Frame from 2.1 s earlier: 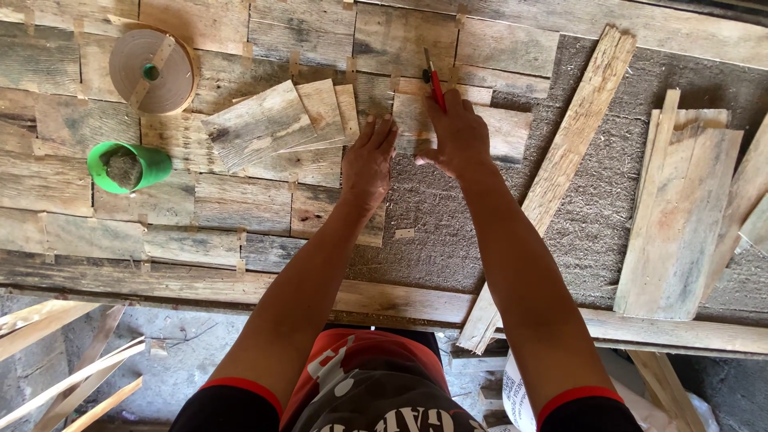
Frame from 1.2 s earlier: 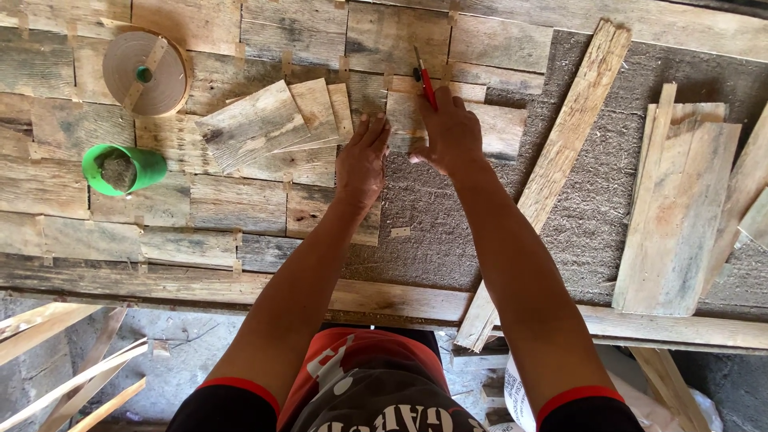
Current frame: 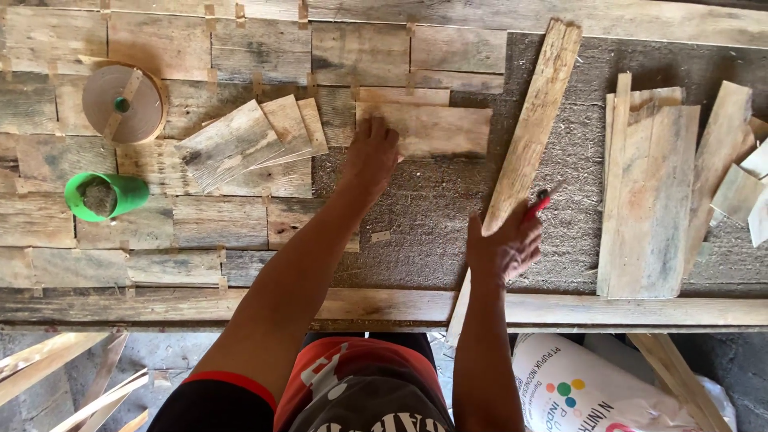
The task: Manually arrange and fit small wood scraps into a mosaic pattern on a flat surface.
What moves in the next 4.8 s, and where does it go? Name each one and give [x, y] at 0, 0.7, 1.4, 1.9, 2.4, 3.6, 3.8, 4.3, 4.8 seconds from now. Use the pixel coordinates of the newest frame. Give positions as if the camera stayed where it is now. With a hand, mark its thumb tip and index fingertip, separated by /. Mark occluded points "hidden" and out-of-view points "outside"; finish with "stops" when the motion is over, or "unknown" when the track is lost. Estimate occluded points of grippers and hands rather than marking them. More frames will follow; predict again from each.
red utility knife: [536, 208] [534, 220] [536, 220] [536, 224] [537, 224] [460, 212] stops
long wooden straightedge strip: [514, 182] [511, 185] [513, 186] [513, 186] [514, 187] [428, 177] stops
left hand: [400, 151]/[389, 129] [407, 161]/[401, 117] [408, 155]/[404, 117] [399, 140]/[400, 122] [404, 152]/[402, 119] [398, 147]/[406, 113] stops
right hand: [473, 215]/[529, 200] [473, 229]/[521, 219] [475, 232]/[521, 219] [476, 231]/[523, 219] [478, 232]/[524, 220] [402, 228]/[450, 207] stops

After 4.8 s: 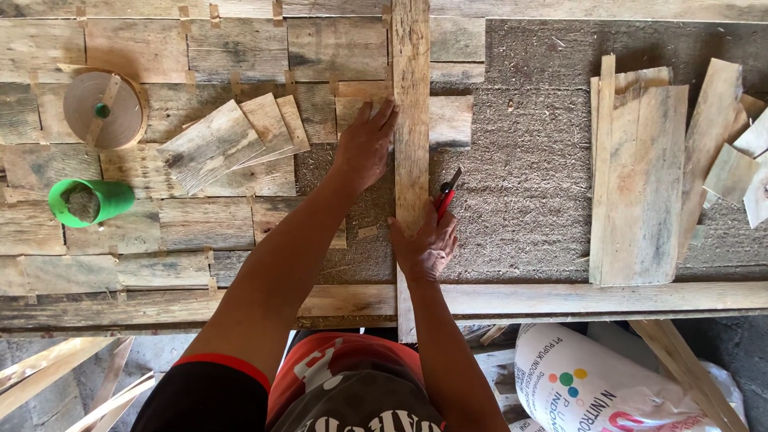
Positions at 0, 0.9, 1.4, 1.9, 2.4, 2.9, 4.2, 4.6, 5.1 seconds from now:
red utility knife: [445, 199] [444, 199] [445, 198] [443, 201] [444, 205] [445, 204] [431, 125] [429, 129] [429, 158]
veneer tile with dark-stained edge: [391, 122] [391, 124] [391, 125] [372, 127] [372, 127] [372, 127] [364, 124] stops
left hand: [380, 149]/[395, 107] [377, 147]/[394, 106] [380, 153]/[393, 109] [391, 151]/[392, 114] [386, 121]/[396, 114] [381, 148]/[388, 117] [406, 136]/[412, 112] [403, 144]/[410, 108] [404, 151]/[410, 108]
right hand: [391, 221]/[433, 200] [389, 221]/[432, 199] [389, 221]/[433, 198] [388, 223]/[432, 200] [387, 224]/[434, 202] [389, 223]/[435, 201] [432, 161]/[437, 112] [433, 158]/[435, 117] [434, 191]/[435, 150]

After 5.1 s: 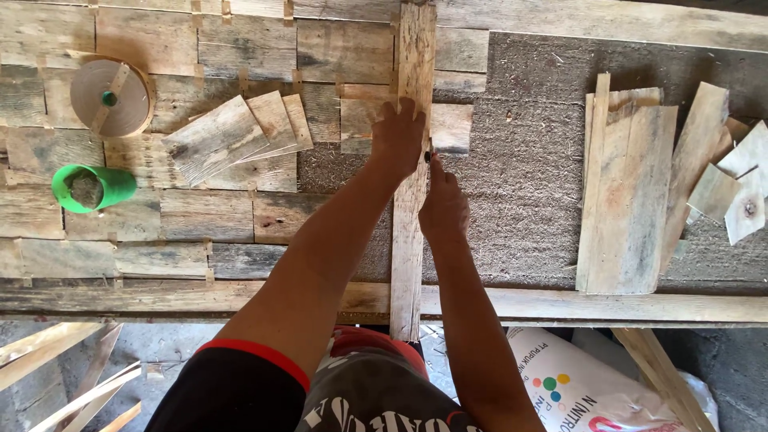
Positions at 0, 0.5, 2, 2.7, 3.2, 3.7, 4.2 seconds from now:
red utility knife: [432, 163] [434, 189] [431, 183] [438, 124] [433, 134] [431, 163] [430, 181]
right hand: [435, 196]/[438, 155] [439, 220]/[441, 180] [436, 217]/[435, 174] [442, 154]/[445, 116] [437, 169]/[439, 124] [438, 199]/[436, 156] [435, 221]/[437, 174]

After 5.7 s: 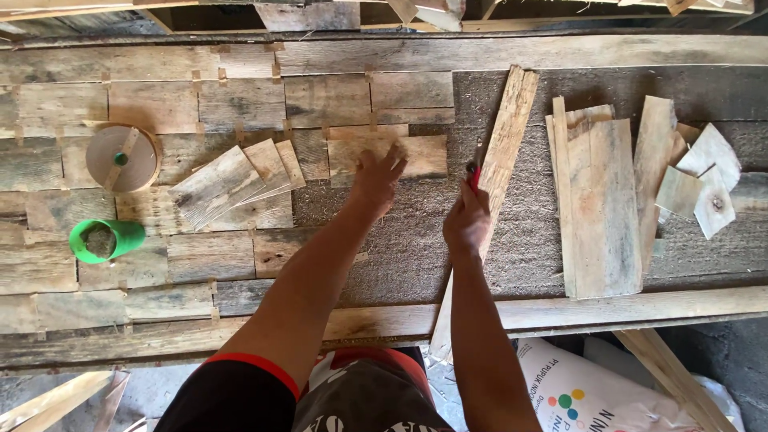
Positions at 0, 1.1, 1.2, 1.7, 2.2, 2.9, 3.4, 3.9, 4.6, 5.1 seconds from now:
red utility knife: [473, 178] [459, 145] [454, 145] [518, 205] [693, 225] [524, 234] [553, 235] [477, 227] [434, 224] [434, 224]
long wooden straightedge strip: [487, 211] [487, 211] [487, 211] [487, 211] [487, 211] [499, 211] [526, 209] [499, 202] stops
veneer tile with dark-stained edge: [374, 161] [369, 162] [369, 162] [367, 164] [358, 156] [365, 156] [361, 149] [361, 149] [361, 149] [368, 150]
small square veneer offcut: [428, 156] [427, 154] [424, 155] [479, 195] [666, 189] [687, 176] stops
grey-streaked rectangular veneer tile: [220, 185] [220, 185] [220, 185] [220, 185] [220, 185] [220, 185] [220, 185] [220, 185] [220, 185] [198, 180]
left hand: [383, 195]/[405, 156] [388, 185]/[405, 154] [389, 183]/[404, 153] [381, 186]/[409, 154] [375, 180]/[407, 154] [390, 188]/[384, 158] [321, 256]/[314, 236] [267, 268]/[254, 254] [242, 193]/[208, 136] [239, 194]/[217, 129]
right hand: [462, 194]/[462, 183] [440, 162]/[445, 150] [438, 162]/[442, 148] [487, 207]/[501, 199] [668, 212]/[684, 211] [452, 251]/[502, 232] [510, 245]/[553, 233] [470, 239]/[479, 216] [357, 183]/[353, 145] [344, 189]/[334, 132]

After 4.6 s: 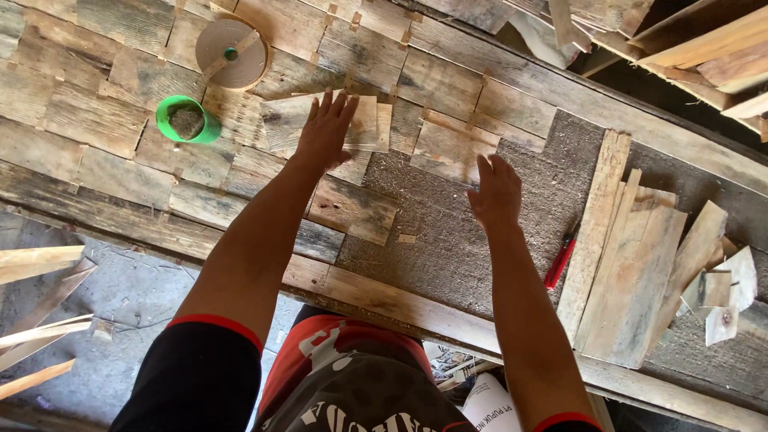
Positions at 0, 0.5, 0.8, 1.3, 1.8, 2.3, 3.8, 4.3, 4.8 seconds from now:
veneer tile with dark-stained edge: [454, 151] [457, 160] [472, 160] [435, 210] [424, 196] [422, 192] stops
left hand: [353, 158]/[353, 93] [347, 158]/[360, 89] [350, 139]/[353, 75] [396, 212]/[396, 198] [371, 184]/[377, 177] [374, 188]/[384, 181] [374, 199]/[380, 184] [376, 199]/[382, 184] [370, 201]/[391, 176]
right hand: [468, 192]/[482, 156] [453, 192]/[468, 137] [451, 194]/[490, 143] [418, 229]/[436, 200] [455, 214]/[468, 200] [453, 207]/[465, 192] [442, 210]/[458, 190] [439, 210]/[462, 187] [440, 214]/[450, 188]

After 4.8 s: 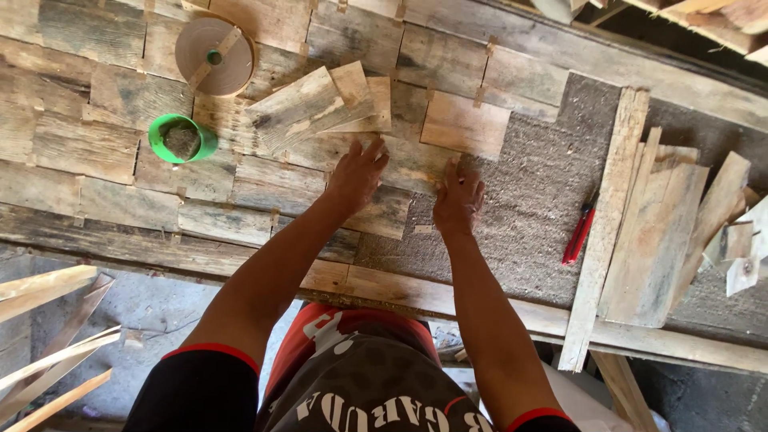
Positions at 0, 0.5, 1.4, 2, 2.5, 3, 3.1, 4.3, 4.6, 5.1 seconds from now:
grey-streaked rectangular veneer tile: [295, 108] [295, 108] [313, 126] [400, 222] [432, 207] [456, 216] [453, 216] [442, 216] stops
tiny tan scrap: [424, 229] [424, 229] [432, 219] [542, 167] [548, 159] stops
left hand: [367, 181]/[387, 153] [335, 133]/[308, 77] [335, 138]/[285, 99] [382, 212]/[392, 210] [426, 221]/[419, 212] [403, 230]/[404, 227] [392, 229]/[395, 222] [382, 230]/[399, 214] [380, 230]/[398, 213] [377, 226]/[398, 210]
right hand: [442, 188]/[450, 160] [451, 179]/[482, 153] [428, 224]/[432, 221] [547, 170]/[547, 167] [509, 211]/[500, 210] [491, 232]/[491, 225] [489, 230]/[491, 224] [473, 226]/[474, 220] stops

